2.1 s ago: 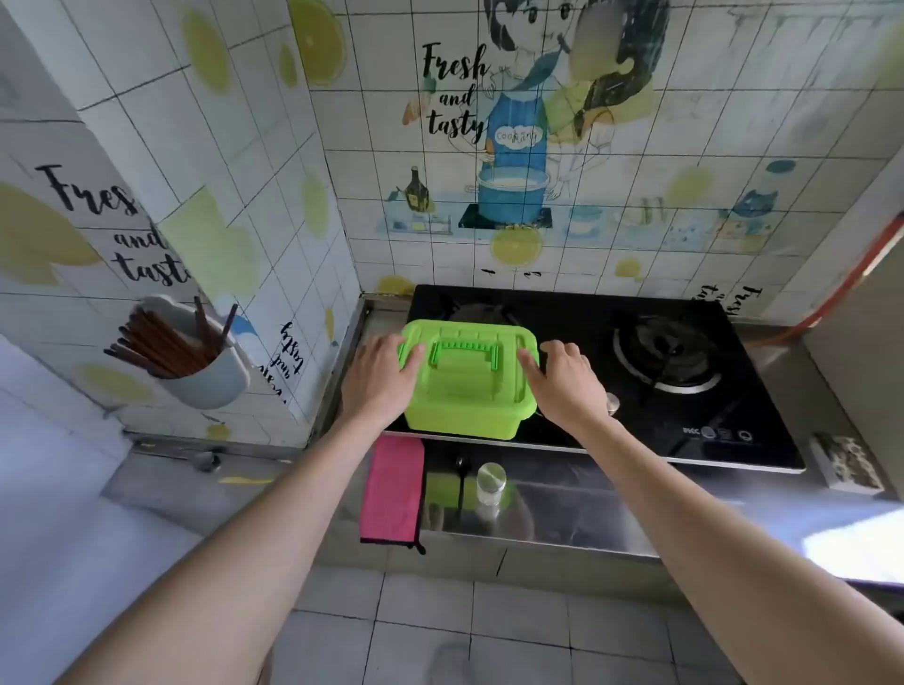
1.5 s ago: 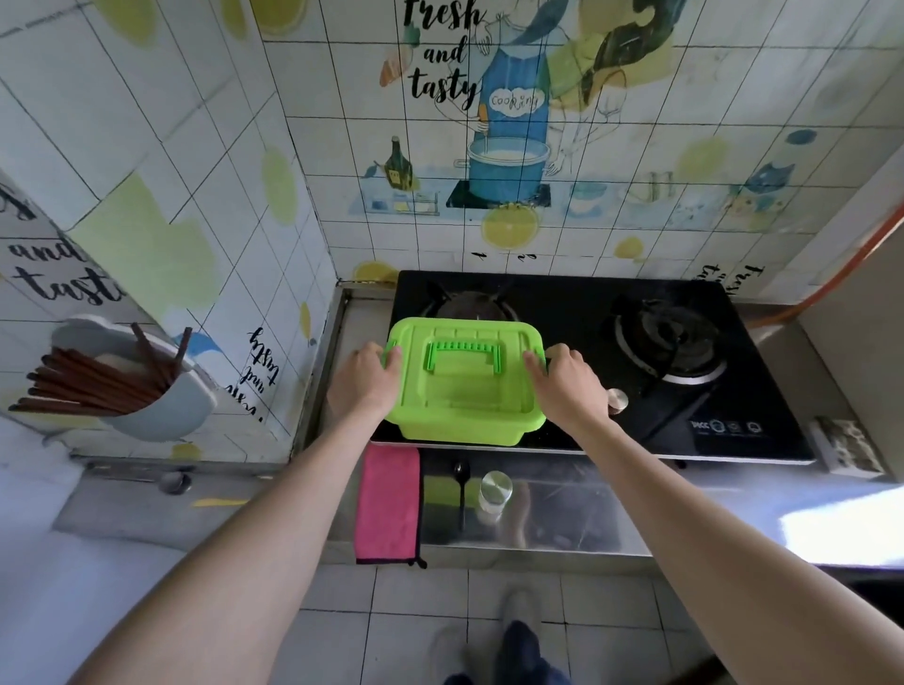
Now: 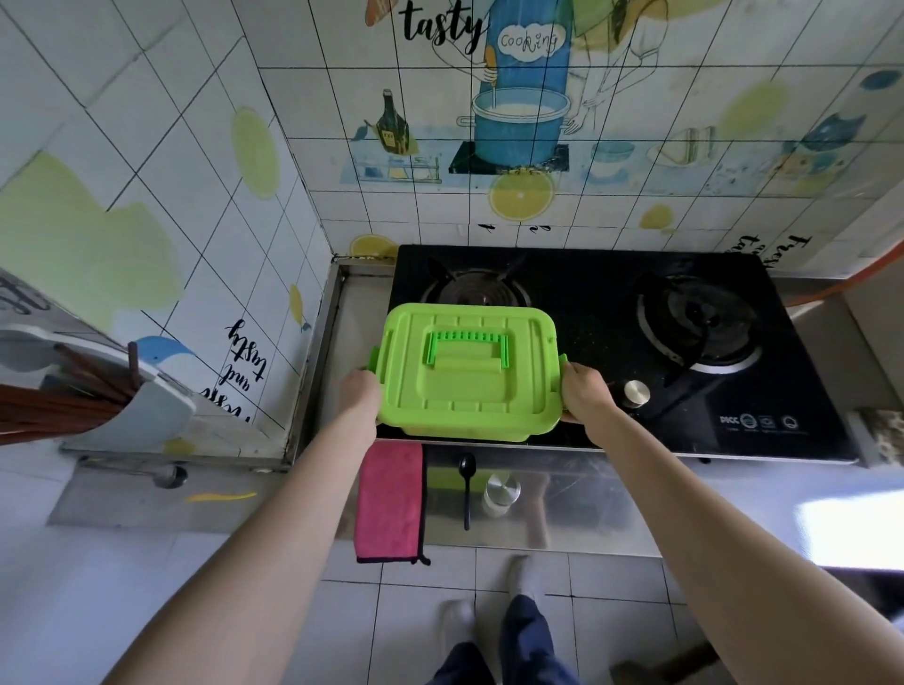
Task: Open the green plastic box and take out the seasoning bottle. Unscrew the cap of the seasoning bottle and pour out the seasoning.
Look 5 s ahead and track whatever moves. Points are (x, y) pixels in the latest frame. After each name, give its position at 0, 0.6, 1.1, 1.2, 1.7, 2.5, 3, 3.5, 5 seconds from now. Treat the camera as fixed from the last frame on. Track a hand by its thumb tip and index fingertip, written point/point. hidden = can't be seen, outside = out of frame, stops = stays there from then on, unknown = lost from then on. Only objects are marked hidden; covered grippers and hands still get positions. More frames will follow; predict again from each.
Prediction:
green plastic box lid with handle: (469, 367) (469, 365) (488, 351) (506, 345) (589, 333) (616, 362) (628, 383) (631, 386) (641, 412)
clear seasoning bottle with pale powder: hidden hidden hidden hidden (453, 359) (457, 359) (460, 358) (467, 360) (523, 366)
silver metal screw cap: hidden hidden hidden hidden (455, 340) (456, 340) (457, 340) (465, 344) (538, 300)
left hand: (358, 385)/(383, 384) (384, 348)/(385, 361) (398, 328)/(397, 322) (419, 321)/(416, 314) (526, 312)/(517, 303) (483, 326)/(486, 318) (461, 355)/(455, 329) (466, 354)/(461, 333) (571, 352)/(519, 299)
right hand: (568, 364)/(548, 377) (544, 354)/(561, 344) (557, 357)/(586, 338) (568, 355)/(599, 338) (551, 393)/(573, 349) (592, 414)/(611, 392) (585, 434)/(603, 410) (590, 439)/(601, 412) (547, 294)/(561, 276)

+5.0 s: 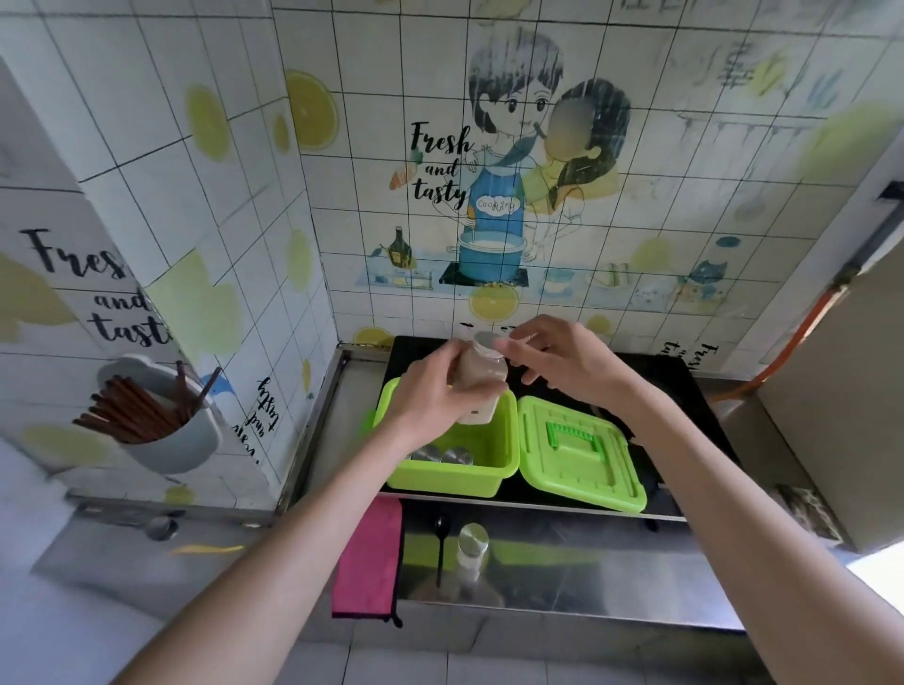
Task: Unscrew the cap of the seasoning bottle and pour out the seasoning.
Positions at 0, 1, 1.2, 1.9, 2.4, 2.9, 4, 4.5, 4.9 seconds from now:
clear seasoning bottle with pale powder: (479, 383) (548, 440) (537, 437) (533, 447) (518, 460) (525, 464) (496, 531) (474, 547) (466, 548)
silver metal screw cap: (489, 345) (557, 390) (545, 393) (540, 406) (527, 423) (538, 428) (547, 541) (516, 544) (514, 541)
white plastic shaker insert: hidden hidden hidden hidden hidden hidden (493, 497) (472, 518) (464, 523)
left hand: (512, 383)/(482, 356) (567, 434)/(535, 398) (559, 436)/(526, 398) (548, 452)/(525, 415) (525, 468)/(512, 435) (544, 476)/(516, 439) (509, 542)/(484, 507) (486, 563)/(466, 533) (477, 565)/(460, 536)
right hand: (495, 343)/(509, 340) (531, 394)/(526, 372) (526, 395)/(529, 346) (512, 403)/(538, 384) (502, 427)/(517, 384) (524, 441)/(517, 421) (534, 555)/(538, 529) (511, 556)/(516, 526) (509, 555)/(516, 526)

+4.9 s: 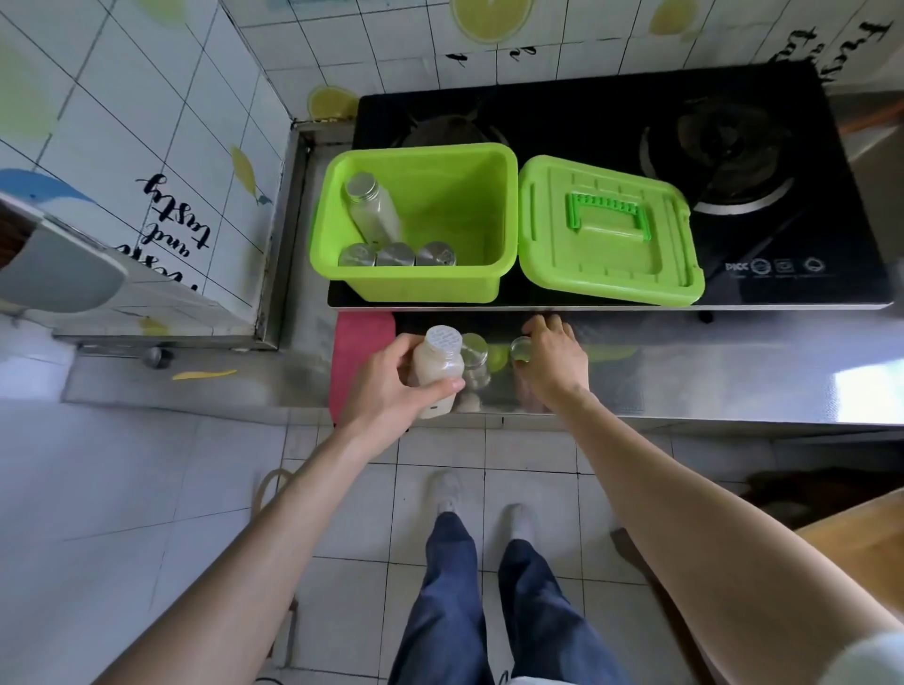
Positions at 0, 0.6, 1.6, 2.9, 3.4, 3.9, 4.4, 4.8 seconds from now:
clear seasoning bottle with pale powder: (438, 370) (442, 368) (453, 364) (465, 376) (461, 375) (459, 368) (453, 364) (450, 364)
white plastic shaker insert: (442, 339) (449, 334) (480, 347) (487, 358) (482, 355) (480, 349) (474, 344) (471, 344)
left hand: (460, 385)/(440, 353) (467, 383)/(443, 352) (478, 388)/(457, 346) (490, 406)/(479, 355) (483, 402)/(473, 353) (480, 397)/(471, 350) (474, 387)/(462, 350) (466, 390)/(457, 351)
right hand: (517, 362)/(528, 331) (511, 339)/(517, 331) (482, 372)/(471, 332) (489, 389)/(478, 352) (484, 383)/(473, 347) (482, 377)/(472, 342) (474, 372)/(470, 339) (475, 369)/(461, 340)

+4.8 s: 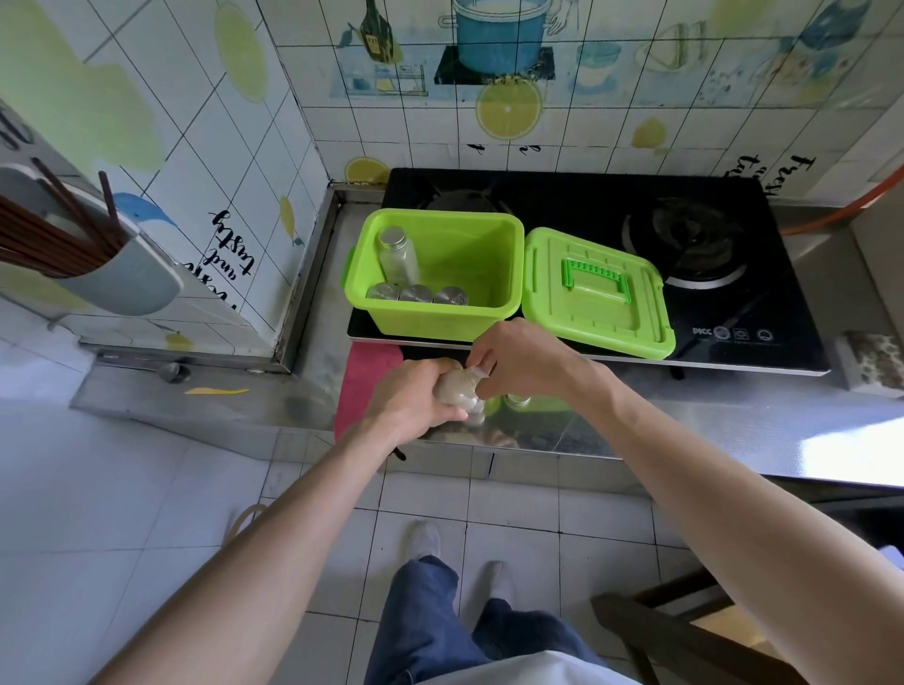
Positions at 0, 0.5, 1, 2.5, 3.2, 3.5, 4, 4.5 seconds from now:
clear seasoning bottle with pale powder: (458, 390) (449, 390) (447, 390) (422, 395) (429, 386) (453, 385) (457, 389) (456, 411)
white plastic shaker insert: (477, 373) (473, 373) (488, 371) (511, 419) hidden hidden hidden (515, 418)
small clear glass bottle: (475, 414) (475, 414) (475, 414) (475, 414) (480, 394) (502, 393) (499, 394) (481, 391)
silver metal screw cap: hidden hidden hidden (470, 382) (485, 381) (509, 381) (505, 381) (483, 377)
left hand: (471, 413)/(464, 379) (467, 415)/(458, 381) (468, 412)/(452, 372) (441, 419)/(428, 384) (448, 408)/(437, 374) (470, 405)/(460, 372) (474, 407)/(466, 378) (485, 418)/(463, 354)
right hand: (481, 393)/(470, 368) (480, 386)/(464, 367) (503, 376)/(484, 370) (511, 413)/(517, 402) (474, 393)/(493, 372) (496, 393)/(518, 377) (494, 397)/(516, 380) (478, 391)/(499, 377)

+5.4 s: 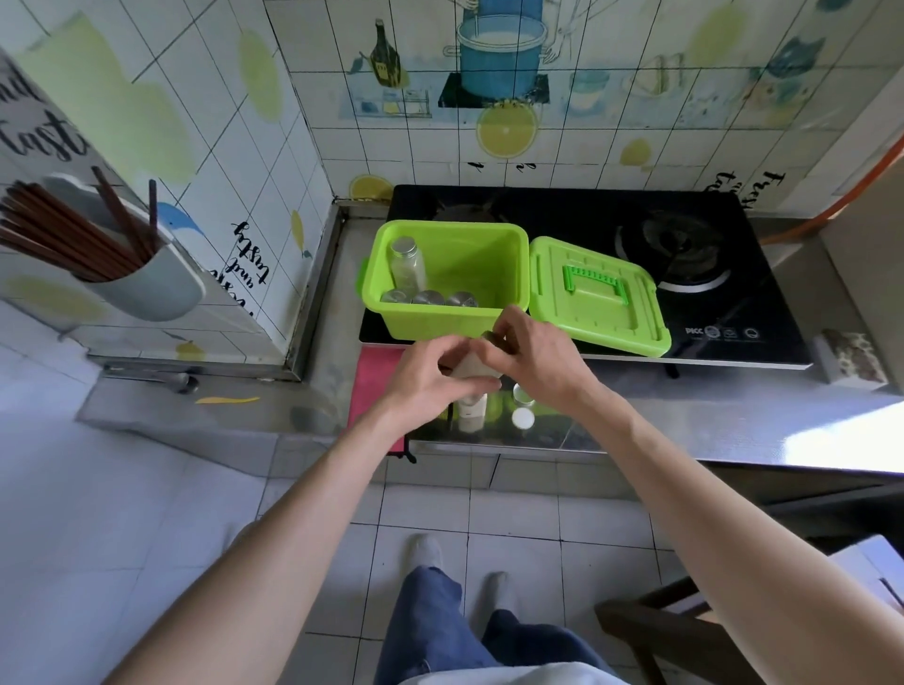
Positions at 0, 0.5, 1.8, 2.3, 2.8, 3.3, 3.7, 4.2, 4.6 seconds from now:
small clear glass bottle: (476, 367) (474, 370) (482, 375) (484, 380) (489, 380) (489, 381) (497, 378) (499, 385) (508, 393)
silver metal screw cap: (493, 343) (488, 351) (517, 355) (564, 401) (556, 401) stops
left hand: (499, 386)/(485, 357) (492, 390)/(481, 361) (497, 398)/(486, 369) (497, 404)/(484, 370) (505, 405)/(491, 376) (509, 406)/(493, 376) (516, 401)/(500, 370) (512, 406)/(505, 374) (458, 401)/(454, 357)
right hand: (471, 341)/(503, 341) (467, 351)/(501, 347) (516, 383)/(507, 343) (555, 418)/(561, 383) (556, 407)/(557, 383) (550, 420)/(557, 390) (531, 409)/(545, 370) (502, 412)/(512, 379) (505, 406)/(520, 382)

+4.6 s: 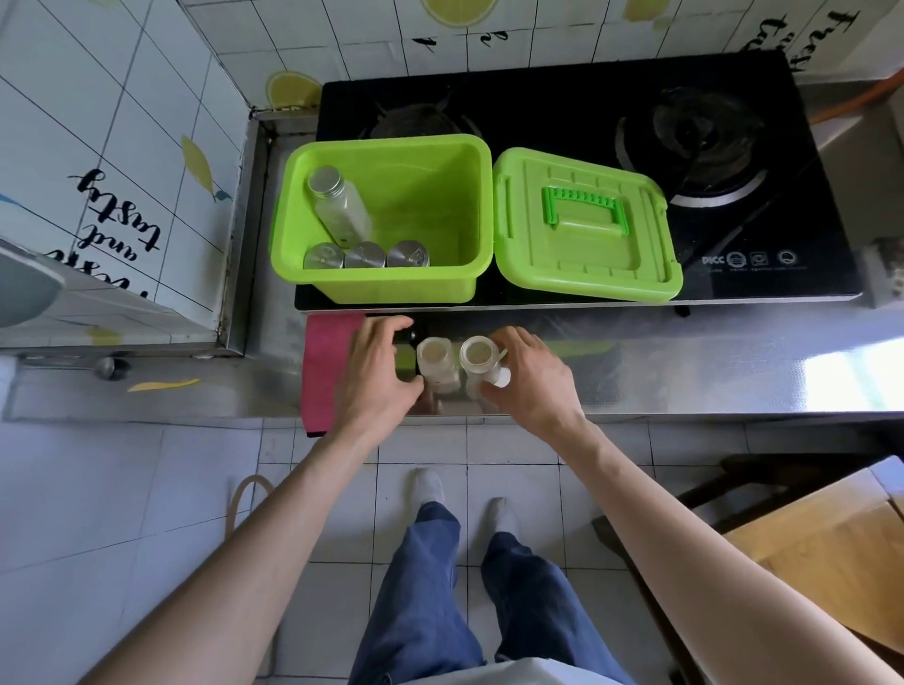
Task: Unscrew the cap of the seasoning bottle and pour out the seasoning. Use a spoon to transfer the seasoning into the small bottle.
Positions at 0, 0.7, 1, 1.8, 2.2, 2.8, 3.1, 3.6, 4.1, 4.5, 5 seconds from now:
clear seasoning bottle with pale powder: (438, 364) (438, 364) (438, 364) (438, 364) (438, 364) (438, 364) (435, 362) (417, 358) (417, 348) (413, 347) (409, 354)
small black spoon: (412, 343) (412, 343) (406, 350) (385, 354) (396, 365) (438, 362) (438, 348) (412, 341) (422, 349) stops
left hand: (419, 378)/(409, 324) (419, 381)/(402, 383) (412, 379)/(402, 381) (408, 378)/(407, 390) (423, 372)/(424, 377) (432, 390)/(404, 346) (439, 378)/(427, 332) (424, 375)/(407, 338) (431, 371)/(414, 329) (429, 369)/(414, 327) (424, 376)/(408, 333)
right hand: (475, 379)/(493, 347) (467, 377)/(482, 349) (467, 374)/(482, 348) (476, 369)/(485, 336) (419, 359)/(431, 378) (480, 345)/(473, 355) (479, 333)/(466, 336) (443, 326)/(433, 323) (440, 328)/(433, 332) (457, 324)/(448, 331) (464, 326)/(454, 329)

